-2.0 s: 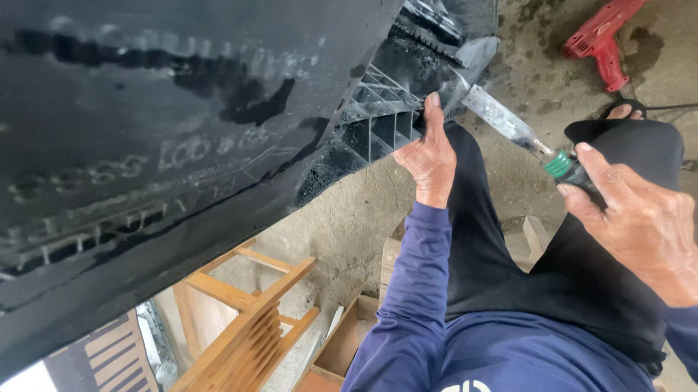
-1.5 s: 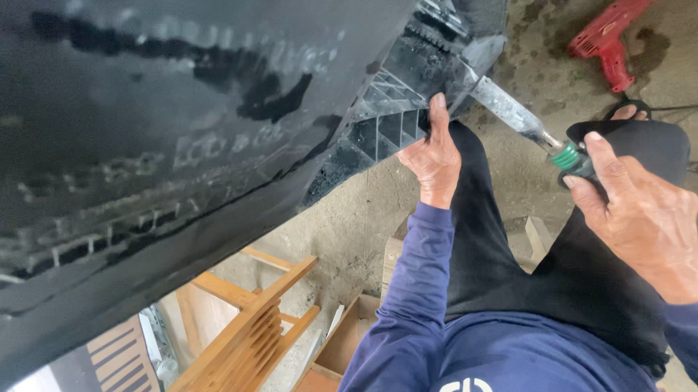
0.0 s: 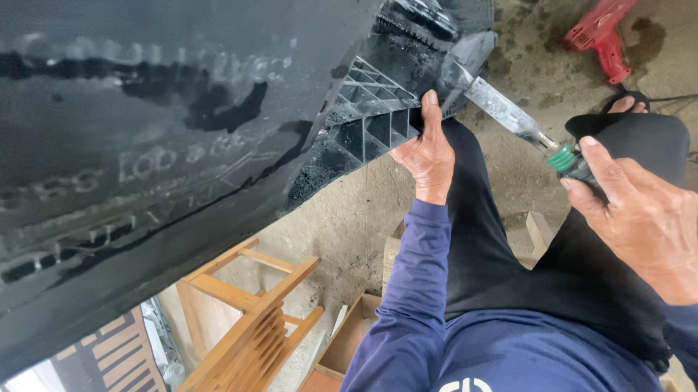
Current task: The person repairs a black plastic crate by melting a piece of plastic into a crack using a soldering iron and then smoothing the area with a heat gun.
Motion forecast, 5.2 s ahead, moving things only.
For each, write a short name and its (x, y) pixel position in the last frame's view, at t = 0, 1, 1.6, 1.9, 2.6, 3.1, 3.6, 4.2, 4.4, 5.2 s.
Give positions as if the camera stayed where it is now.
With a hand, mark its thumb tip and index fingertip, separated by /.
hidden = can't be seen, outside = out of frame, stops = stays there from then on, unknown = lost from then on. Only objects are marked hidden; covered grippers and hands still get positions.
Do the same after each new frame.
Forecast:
large black plastic crate: (240, 118) (242, 109) (238, 112) (239, 110) (239, 110) (238, 111) (235, 106) (237, 102) (237, 100) (232, 104)
right hand: (568, 183)/(588, 143) (548, 186)/(567, 159) (559, 192)/(579, 173) (558, 190)/(582, 173) (554, 187)/(577, 173) (557, 188)/(578, 176) (561, 194)/(581, 175) (567, 179)/(589, 156) (565, 175)/(584, 155) (564, 187)/(585, 171)

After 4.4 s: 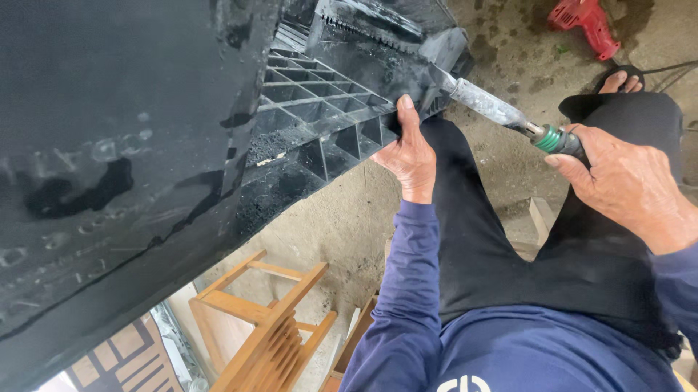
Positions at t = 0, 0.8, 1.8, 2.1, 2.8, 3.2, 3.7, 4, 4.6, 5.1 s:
soldering iron with green and black handle: (520, 121) (517, 132) (504, 141) (517, 137) (513, 133) (517, 129) (516, 129) (518, 132) (519, 133) (512, 132)
large black plastic crate: (215, 120) (211, 125) (210, 96) (210, 96) (210, 96) (210, 80) (203, 78) (199, 80) (203, 78) (204, 73)
crumpled dark rag: hidden hidden (399, 163) (432, 153) (454, 79) (429, 4) (435, 0) (434, 1) outside outside
left hand: (406, 101)/(398, 97) (405, 101)/(395, 95) (413, 137)/(399, 144) (447, 138)/(443, 129) (486, 53)/(451, 19) outside outside outside stops
right hand: (550, 158)/(569, 135) (551, 170)/(570, 152) (539, 182)/(535, 169) (548, 178)/(528, 189) (541, 169)/(514, 178) (547, 163)/(515, 176) (546, 165)/(506, 173) (547, 165)/(513, 178) (546, 164)/(510, 177) (541, 166)/(505, 177)

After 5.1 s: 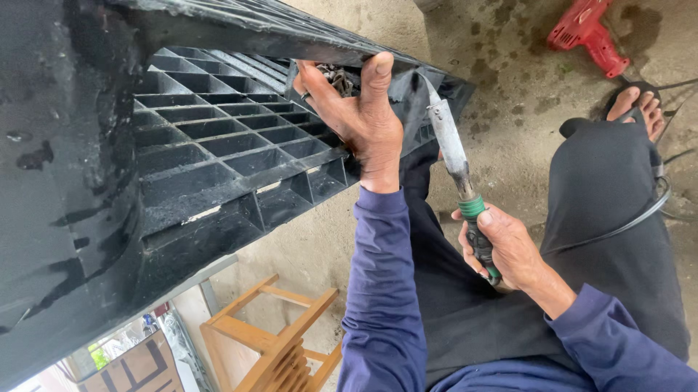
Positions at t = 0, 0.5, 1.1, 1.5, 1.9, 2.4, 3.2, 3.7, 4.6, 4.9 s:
crumpled dark rag: (338, 79) (341, 77) (343, 78) (347, 81) (343, 83) (346, 82) stops
left hand: (387, 61)/(302, 44) (387, 62)/(307, 36) (393, 60)/(315, 38) (392, 62)/(344, 65) (385, 67)/(341, 68) (390, 65)/(343, 67) (394, 64)/(347, 56) stops

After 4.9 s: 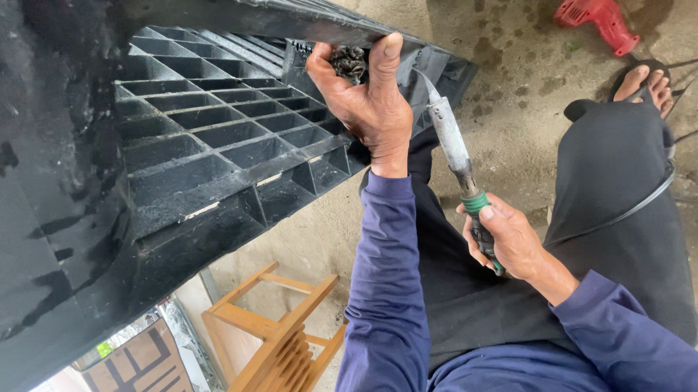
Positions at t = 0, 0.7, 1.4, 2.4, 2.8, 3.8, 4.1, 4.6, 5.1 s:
soldering iron with green and black handle: (462, 171) (462, 170) (466, 175) (461, 176) (463, 174) (459, 180) (457, 180) (482, 184) (468, 177)
left hand: (394, 44)/(348, 40) (393, 43)/(348, 42) (389, 46)/(343, 46) (395, 42)/(352, 42) (393, 43)/(352, 46) (390, 46)/(351, 51) (391, 46)/(350, 50) (379, 49)/(345, 48) (361, 59)/(345, 48)
right hand: (486, 207)/(462, 211) (485, 205)/(466, 213) (489, 208)/(469, 220) (484, 210)/(461, 214) (489, 208)/(466, 216) (484, 212)/(460, 224) (481, 212)/(458, 222) (491, 239)/(491, 216) (482, 228)/(471, 217)

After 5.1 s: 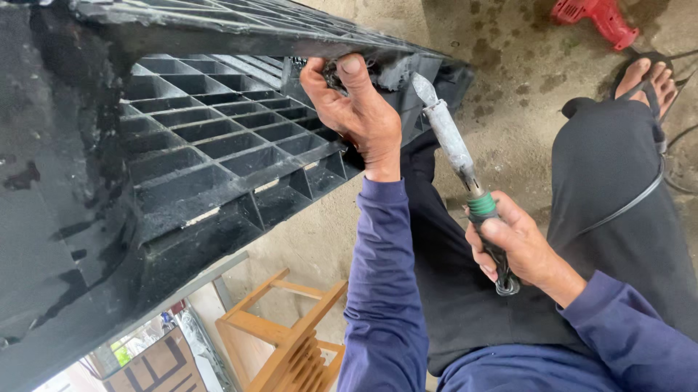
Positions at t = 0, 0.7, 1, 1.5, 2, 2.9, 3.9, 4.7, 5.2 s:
soldering iron with green and black handle: (467, 174) (460, 162) (465, 161) (466, 160) (450, 166) (447, 172) (451, 166) (491, 152) (479, 148)
left hand: (351, 67)/(337, 57) (348, 61)/(338, 62) (350, 58)/(336, 53) (349, 59)/(336, 54) (352, 59)/(343, 62) (352, 56)/(340, 58) (352, 56)/(336, 55) (338, 58)/(334, 65) (343, 57)/(336, 61)
right hand: (484, 224)/(472, 213) (479, 203)/(456, 200) (485, 199)/(461, 200) (493, 197)/(464, 206) (465, 204)/(444, 215) (461, 210)/(443, 219) (464, 205)/(447, 213) (505, 185)/(496, 187) (513, 170)/(475, 191)

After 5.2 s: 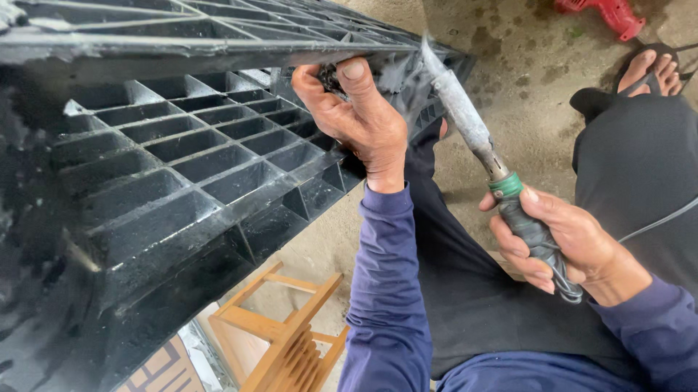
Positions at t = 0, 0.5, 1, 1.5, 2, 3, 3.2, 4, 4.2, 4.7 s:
soldering iron with green and black handle: (492, 161) (469, 177) (461, 177) (460, 171) (466, 171) (459, 181) (457, 183) (463, 175) (464, 172) (458, 179)
right hand: (529, 187)/(486, 205) (491, 218)/(471, 221) (479, 216)/(464, 219) (474, 213)/(458, 214) (477, 215)/(463, 215) (472, 220)/(459, 221) (468, 220)/(457, 221) (471, 212)/(462, 214) (472, 211)/(463, 213) (469, 215)/(458, 216)

